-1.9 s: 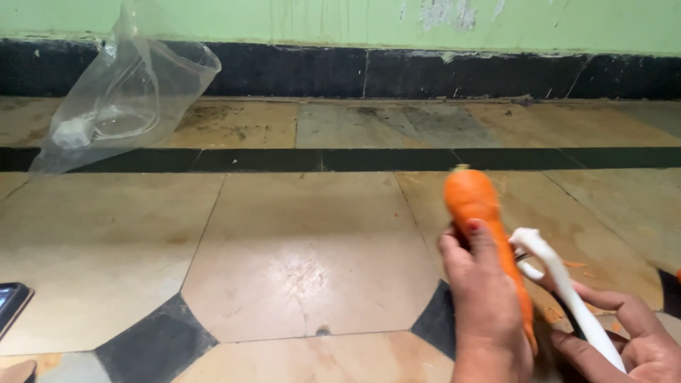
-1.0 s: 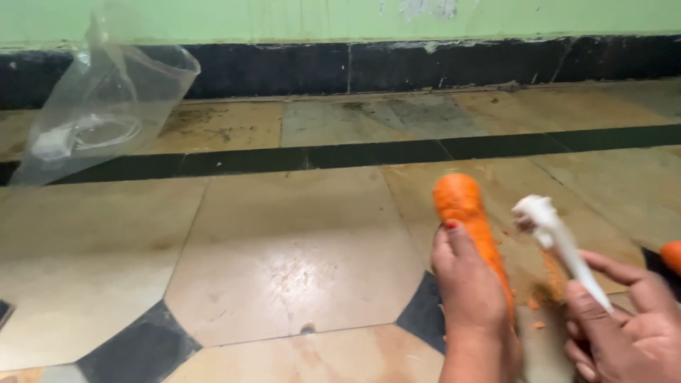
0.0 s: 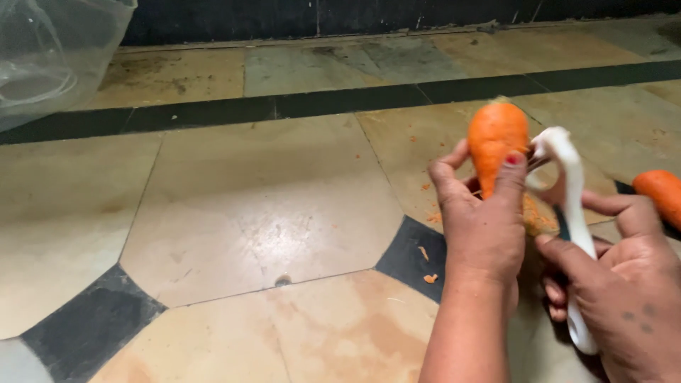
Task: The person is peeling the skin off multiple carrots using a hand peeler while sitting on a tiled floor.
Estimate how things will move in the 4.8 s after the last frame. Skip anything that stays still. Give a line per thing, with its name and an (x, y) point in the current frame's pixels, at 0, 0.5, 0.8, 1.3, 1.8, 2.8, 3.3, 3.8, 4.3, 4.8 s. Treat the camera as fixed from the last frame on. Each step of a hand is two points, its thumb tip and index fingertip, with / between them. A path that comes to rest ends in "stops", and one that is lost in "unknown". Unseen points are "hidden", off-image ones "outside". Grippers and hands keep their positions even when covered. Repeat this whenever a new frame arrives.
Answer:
orange carrot with pointed tip: (496, 157) (510, 182) (467, 154) (519, 192) (477, 182) (504, 185) (528, 185) (512, 191) (488, 171) (543, 181)
white and teal hand peeler: (576, 223) (585, 213) (542, 232) (570, 200) (538, 230) (562, 224) (593, 219) (574, 219) (547, 222) (604, 201)
left hand: (515, 157)/(473, 148) (490, 163)/(474, 158) (458, 155)/(442, 146) (483, 163)/(505, 167) (448, 161)/(452, 158) (505, 156)/(486, 137) (561, 185)/(501, 152) (476, 156)/(465, 138) (470, 145)/(448, 136) (554, 177)/(512, 155)
right hand: (543, 241)/(573, 205) (576, 217)/(592, 191) (532, 248)/(537, 215) (558, 215)/(571, 172) (530, 273)/(535, 225) (538, 248)/(562, 217) (564, 237)/(600, 205) (551, 242)/(577, 205) (535, 250)/(544, 223) (577, 213)/(604, 167)

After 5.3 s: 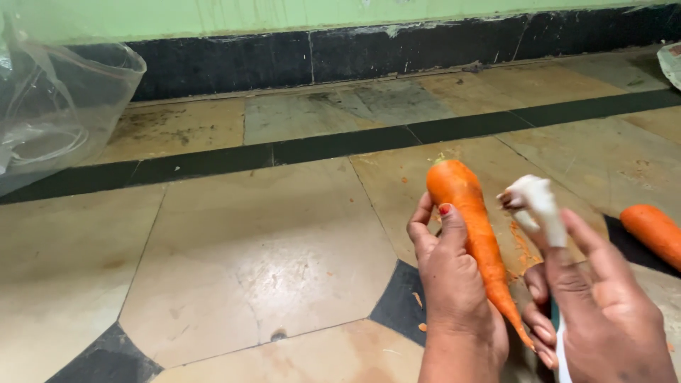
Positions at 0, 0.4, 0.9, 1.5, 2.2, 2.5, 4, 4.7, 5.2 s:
orange carrot with pointed tip: (477, 234) (505, 235) (462, 214) (519, 238) (499, 238) (517, 236) (498, 246) (476, 238) (514, 251)
white and teal hand peeler: (554, 255) (592, 253) (524, 253) (574, 251) (587, 248) (572, 255) (594, 251) (567, 259) (574, 258)
left hand: (444, 204)/(440, 187) (483, 199)/(480, 186) (443, 194)/(423, 181) (513, 218)/(485, 193) (474, 217)/(461, 189) (503, 218)/(480, 192) (473, 222)/(499, 211) (454, 206)/(457, 198) (513, 220)/(473, 203)
right hand: (553, 264)/(561, 223) (596, 250)/(571, 251) (531, 281)/(529, 259) (572, 260)/(568, 243) (583, 264)/(588, 234) (583, 255)/(567, 246) (570, 261)/(598, 242) (542, 282)/(568, 244) (544, 278)/(564, 247)

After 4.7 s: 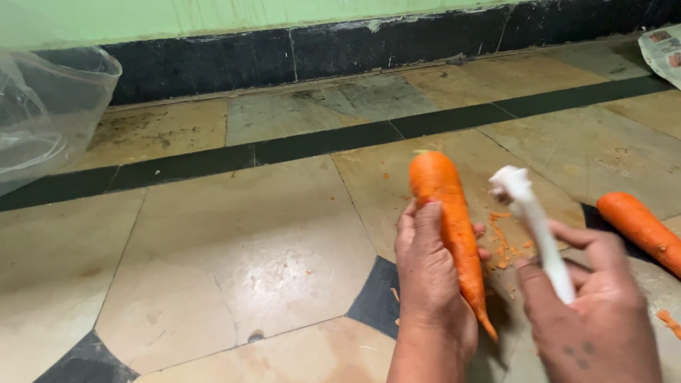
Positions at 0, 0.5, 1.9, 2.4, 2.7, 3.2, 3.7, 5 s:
orange carrot with pointed tip: (454, 229) (490, 240) (393, 221) (464, 225) (458, 200) (445, 210) (454, 213) (428, 206)
white and teal hand peeler: (546, 247) (553, 245) (480, 259) (541, 232) (530, 243) (537, 238) (516, 242) (530, 227)
left hand: (430, 198)/(436, 189) (487, 209)/(451, 194) (353, 207)/(359, 191) (442, 197)/(444, 173) (448, 193)/(427, 183) (417, 202)/(437, 187) (434, 196)/(453, 187) (398, 197)/(406, 182)
right hand: (522, 270)/(547, 232) (524, 266)/(544, 234) (488, 289)/(482, 245) (542, 239)/(539, 217) (532, 249)/(526, 231) (548, 243)/(531, 221) (522, 249)/(515, 236) (536, 243)/(544, 218)

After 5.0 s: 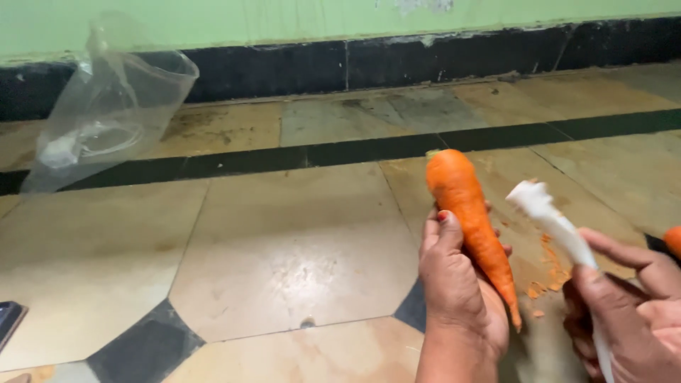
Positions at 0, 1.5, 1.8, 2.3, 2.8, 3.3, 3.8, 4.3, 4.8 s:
orange carrot with pointed tip: (475, 226) (460, 221) (490, 228) (441, 218) (427, 193) (475, 206) (603, 208) (577, 227) (568, 238)
white and teal hand peeler: (580, 255) (528, 260) (548, 253) (572, 266) (593, 268) (599, 280) stops
left hand: (444, 215)/(452, 200) (440, 204)/(454, 196) (480, 204)/(459, 189) (432, 200)/(425, 190) (469, 199)/(425, 187) (488, 206)/(446, 187) (581, 241)/(553, 186) (542, 259)/(541, 209) (517, 271)/(516, 210)
right hand: (586, 273)/(594, 247) (541, 295)/(540, 263) (558, 276)/(560, 253) (569, 288)/(587, 256) (580, 288)/(602, 249) (594, 291)/(619, 252) (584, 337)/(539, 230) (655, 282)/(675, 210) (567, 281)/(679, 226)

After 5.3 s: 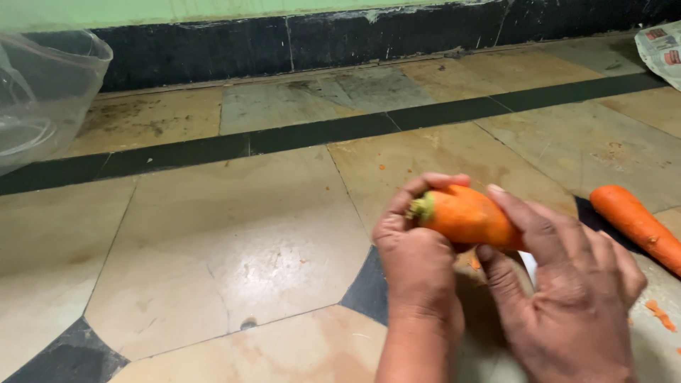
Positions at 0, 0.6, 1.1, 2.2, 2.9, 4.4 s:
orange carrot with pointed tip: (484, 220) (446, 196) (476, 167) (410, 205) (398, 193) (403, 202)
white and teal hand peeler: (529, 264) (529, 264) (529, 264) (548, 252) (564, 223) (575, 183)
left hand: (447, 230)/(448, 178) (469, 183)/(464, 174) (474, 193)/(483, 171) (407, 232)/(388, 204) (440, 230)/(405, 210) (454, 252)/(423, 216)
right hand: (481, 256)/(502, 194) (504, 258)/(498, 216) (512, 251)/(509, 228) (545, 275)/(561, 265) (552, 247)/(572, 233) (557, 210)/(574, 192)

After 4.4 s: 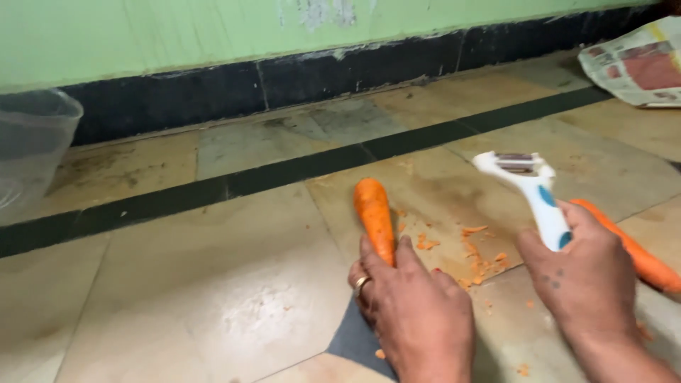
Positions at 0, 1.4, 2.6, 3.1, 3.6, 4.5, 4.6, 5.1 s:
orange carrot with blunt tip: (630, 250) (424, 236) (421, 231) (421, 224) (438, 226) (449, 232) (443, 229) (461, 234)
white and teal hand peeler: (541, 198) (505, 227) (484, 224) (496, 231) (505, 247) (497, 243) (492, 244) (513, 234)
left hand: (432, 276)/(398, 241) (452, 236)/(430, 211) (422, 233)/(398, 205) (434, 232)/(396, 195) (450, 243)/(414, 204) (450, 233)/(427, 206) (448, 234)/(423, 203) (458, 237)/(436, 209)
right hand: (527, 224)/(541, 204) (476, 239)/(468, 248) (493, 230)/(479, 203) (513, 235)/(494, 214) (497, 275)/(501, 239) (501, 243)/(488, 223) (500, 249)/(490, 230) (523, 248)/(512, 223)

